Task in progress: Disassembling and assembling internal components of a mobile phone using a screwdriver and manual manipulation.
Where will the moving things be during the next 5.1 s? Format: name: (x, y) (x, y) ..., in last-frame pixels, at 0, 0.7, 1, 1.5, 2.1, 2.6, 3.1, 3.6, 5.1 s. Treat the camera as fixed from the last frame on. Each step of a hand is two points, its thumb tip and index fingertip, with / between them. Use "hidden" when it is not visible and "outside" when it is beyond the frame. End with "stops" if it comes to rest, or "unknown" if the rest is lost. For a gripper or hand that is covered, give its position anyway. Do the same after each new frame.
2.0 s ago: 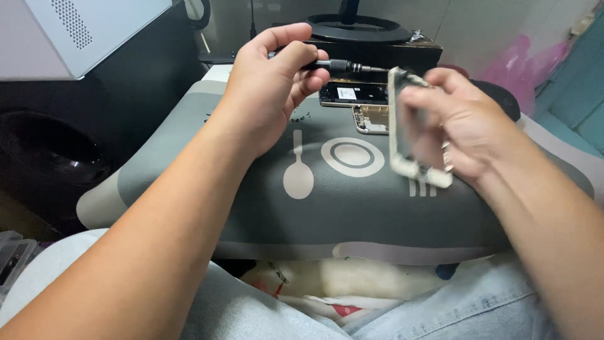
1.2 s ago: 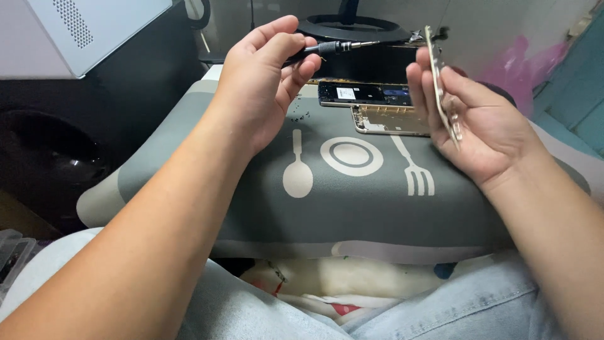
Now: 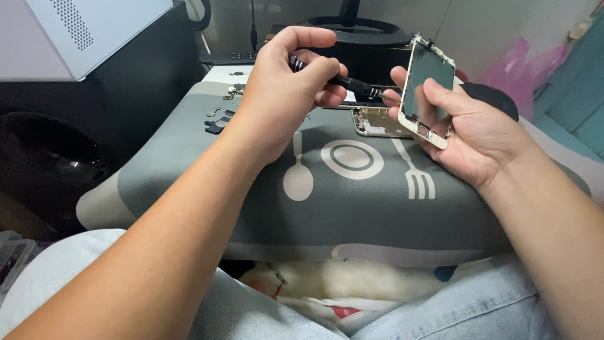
black precision screwdriver: (347, 82) (347, 83) (346, 89) (343, 89) (342, 92) (299, 55) (227, 74) (230, 81) (330, 81)
white-framed phone screen assembly: (428, 93) (425, 92) (425, 94) (421, 95) (422, 94) (420, 96) (385, 75) (432, 118) (405, 150)
left hand: (332, 66)/(333, 41) (335, 65)/(343, 44) (341, 58)/(337, 72) (335, 61)/(341, 59) (330, 70)/(340, 63) (276, 43)/(288, 15) (208, 56)/(216, 41) (212, 62)/(218, 47) (309, 65)/(316, 43)
right hand: (427, 85)/(429, 80) (424, 87)/(433, 76) (423, 88)/(415, 75) (419, 87)/(408, 74) (418, 88)/(409, 73) (418, 114)/(400, 96) (406, 94)/(435, 65) (431, 75)/(422, 83) (378, 105)/(385, 105)

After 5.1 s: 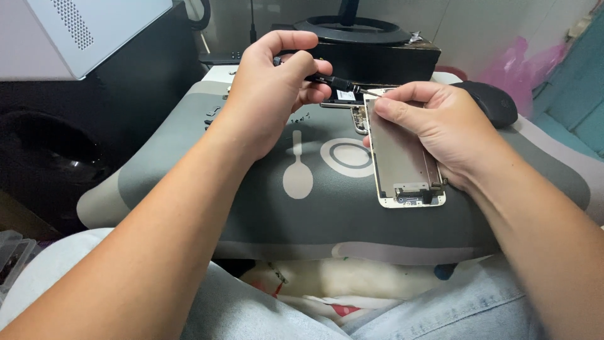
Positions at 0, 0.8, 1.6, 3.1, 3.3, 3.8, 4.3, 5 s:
black precision screwdriver: (328, 80) (328, 82) (323, 78) (327, 79) (329, 81) (329, 79) (330, 81) (246, 58)
white-framed phone screen assembly: (404, 148) (404, 149) (412, 143) (413, 143) (414, 143) (413, 142) (415, 142) (411, 135)
left hand: (307, 64)/(315, 43) (306, 65)/(314, 44) (299, 63)/(306, 41) (318, 52)/(320, 60) (319, 60)/(322, 64) (320, 69)/(325, 48) (321, 66)/(327, 55) (222, 38)/(233, 20)
right hand: (377, 104)/(383, 103) (376, 107)/(381, 104) (388, 102)/(388, 83) (390, 101)/(391, 82) (391, 101)/(392, 83) (391, 100)/(393, 82) (392, 101)/(393, 82) (397, 103)/(400, 78)

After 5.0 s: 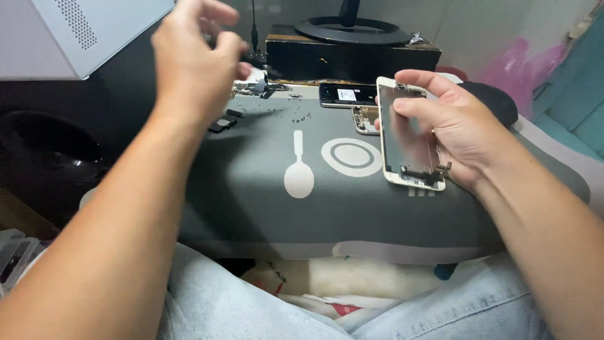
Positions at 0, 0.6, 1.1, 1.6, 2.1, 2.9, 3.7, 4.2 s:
black precision screwdriver: (247, 59) (227, 80) (303, 72) (326, 84) (327, 86) (327, 85) (325, 80) (337, 88)
white-framed phone screen assembly: (411, 135) (409, 136) (401, 142) (400, 144) (400, 144) (400, 145) (409, 133) (417, 125)
left hand: (223, 38)/(234, 21) (206, 53)/(213, 40) (275, 53)/(287, 38) (299, 64)/(311, 50) (303, 66)/(313, 51) (302, 64)/(312, 49) (296, 59)/(308, 44) (311, 67)/(324, 48)
right hand: (397, 103)/(400, 79) (394, 103)/(387, 87) (381, 105)/(378, 94) (376, 109)/(384, 103) (375, 110)/(386, 107) (376, 111)/(386, 105) (394, 103)/(411, 59) (410, 91)/(429, 60)

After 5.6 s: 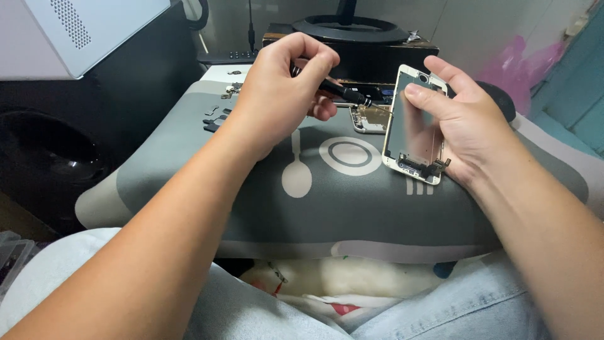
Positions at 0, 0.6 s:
left hand: (332, 55)/(334, 68) (318, 75)/(339, 58)

